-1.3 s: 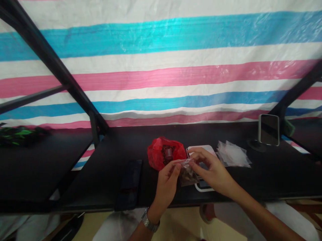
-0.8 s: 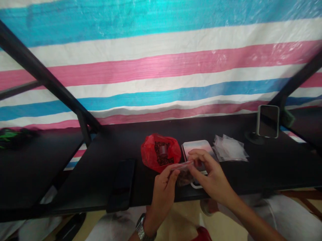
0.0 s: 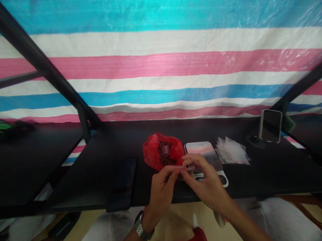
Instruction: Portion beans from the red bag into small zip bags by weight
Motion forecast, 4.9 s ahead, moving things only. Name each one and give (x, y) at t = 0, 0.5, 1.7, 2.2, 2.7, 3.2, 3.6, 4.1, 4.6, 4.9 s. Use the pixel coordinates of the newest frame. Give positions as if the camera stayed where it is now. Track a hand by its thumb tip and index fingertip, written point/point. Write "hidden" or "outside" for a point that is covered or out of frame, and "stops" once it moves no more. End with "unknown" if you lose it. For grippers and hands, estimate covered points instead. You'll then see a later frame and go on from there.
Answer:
small clear zip bag: (185, 171) (200, 145) (189, 134) stops
small clear zip bag: hidden hidden hidden hidden hidden hidden (221, 148) (229, 149) (200, 182) (185, 183)
left hand: (179, 168)/(183, 170) (175, 188)/(183, 169) (167, 174)/(173, 187) (161, 170)/(169, 183) (170, 173)/(178, 184) (183, 186)/(190, 195) (187, 193)/(196, 203) (189, 199)/(198, 208) (214, 193)/(208, 167) (200, 196)/(193, 178)
right hand: (184, 168)/(183, 158) (203, 136)/(206, 132) (166, 150)/(167, 146) (160, 158)/(162, 158) (168, 148)/(167, 149) (219, 145)/(218, 142) (222, 146)/(215, 140) (228, 138)/(224, 139) (205, 181)/(201, 186) (198, 185)/(196, 191)

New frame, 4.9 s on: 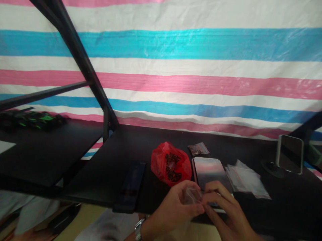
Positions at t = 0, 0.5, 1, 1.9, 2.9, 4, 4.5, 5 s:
small clear zip bag: (193, 197) (183, 213) (165, 175) (171, 173) (167, 181) (152, 165) (161, 165) (158, 166)
small clear scoop cup: (171, 165) (171, 168) (174, 164) (181, 157) (183, 162) hidden (170, 151) (164, 152)
left hand: (208, 212)/(201, 193) (188, 221)/(189, 202) (167, 171)/(163, 164) (175, 172)/(169, 161) (173, 181)/(169, 169) (158, 156)/(156, 155) (165, 164)/(160, 154) (164, 164)/(159, 153)
right hand: (205, 201)/(203, 207) (172, 169)/(172, 166) (172, 157)/(173, 153) (182, 155)/(181, 155) (182, 161)/(182, 160) (163, 154)/(164, 155) (170, 148)/(170, 150) (165, 156)/(165, 147)

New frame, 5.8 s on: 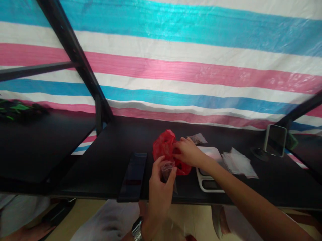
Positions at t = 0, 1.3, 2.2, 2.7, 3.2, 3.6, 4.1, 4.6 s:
small clear zip bag: (168, 171) (167, 162) (178, 201) (173, 173) (171, 164) (172, 160) (170, 157) (169, 155)
small clear scoop cup: hidden (172, 148) (174, 152) (175, 153) (178, 148) (178, 149) (180, 144) (180, 148)
left hand: (174, 166)/(165, 157) (172, 159)/(164, 148) (183, 198)/(171, 183) (179, 172)/(168, 161) (178, 164)/(165, 149) (179, 161)/(167, 144) (177, 158)/(164, 141) (174, 157)/(168, 143)
right hand: (172, 155)/(173, 153) (174, 153)/(172, 145) (172, 147)/(171, 145) (174, 152)/(173, 152) (179, 144)/(178, 143) (178, 151)/(177, 145) (183, 141)/(181, 140) (179, 148)/(176, 149)

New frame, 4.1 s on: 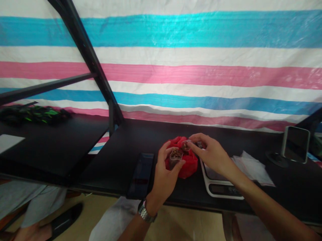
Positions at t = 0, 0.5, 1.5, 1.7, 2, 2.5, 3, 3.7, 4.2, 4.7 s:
small clear zip bag: (175, 158) (174, 156) (184, 159) (187, 159) (183, 165) (183, 162) (184, 166) (221, 171) (220, 166) (220, 166)
left hand: (182, 159)/(170, 142) (179, 158)/(173, 144) (181, 151)/(181, 152) (183, 152)/(183, 152) (179, 153)/(180, 153) (176, 156)/(179, 159) (180, 157)/(180, 159) (203, 177)/(208, 170) (203, 183)/(210, 183) (190, 178)/(195, 178)
right hand: (188, 143)/(187, 142) (185, 150)/(181, 151) (199, 157)/(194, 161) (201, 156)/(196, 160) (190, 153)/(188, 156) (184, 148)/(180, 150) (185, 151)/(183, 153) (232, 163)/(229, 163) (247, 154)/(242, 153) (257, 157)/(252, 158)

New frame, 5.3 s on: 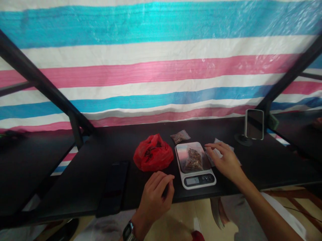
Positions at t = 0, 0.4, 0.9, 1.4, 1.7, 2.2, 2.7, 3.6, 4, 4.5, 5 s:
small clear zip bag: (194, 159) (192, 159) (165, 175) (169, 178) (188, 157) (193, 157) stops
left hand: (169, 179)/(176, 179) (172, 181)/(179, 180) (163, 175)/(178, 176) (158, 168)/(177, 171) (163, 164)/(173, 160) (156, 161)/(167, 165) (161, 163)/(168, 169) (162, 165)/(166, 172) stops
right hand: (208, 147)/(204, 146) (194, 148)/(192, 150) (165, 168)/(166, 173) (177, 172)/(174, 169) (191, 151)/(192, 156) (217, 139)/(215, 140) (216, 140)/(213, 142) (199, 144)/(197, 142) (198, 145)/(196, 144) (202, 143)/(199, 141) (197, 146)/(196, 148)

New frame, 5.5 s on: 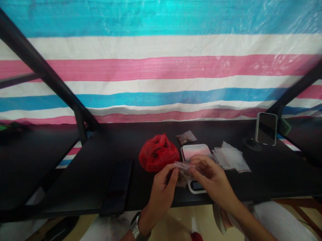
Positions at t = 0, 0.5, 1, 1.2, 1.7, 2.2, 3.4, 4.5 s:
small clear zip bag: (183, 174) (184, 175) (184, 178) (182, 177) (185, 179) (184, 179) (184, 180) (188, 180)
left hand: (178, 167)/(183, 171) (179, 168)/(182, 171) (179, 167)/(183, 172) (177, 165)/(180, 172) (180, 168)/(184, 174) (180, 172)/(182, 175) (179, 170)/(182, 174) (182, 176)/(187, 177)

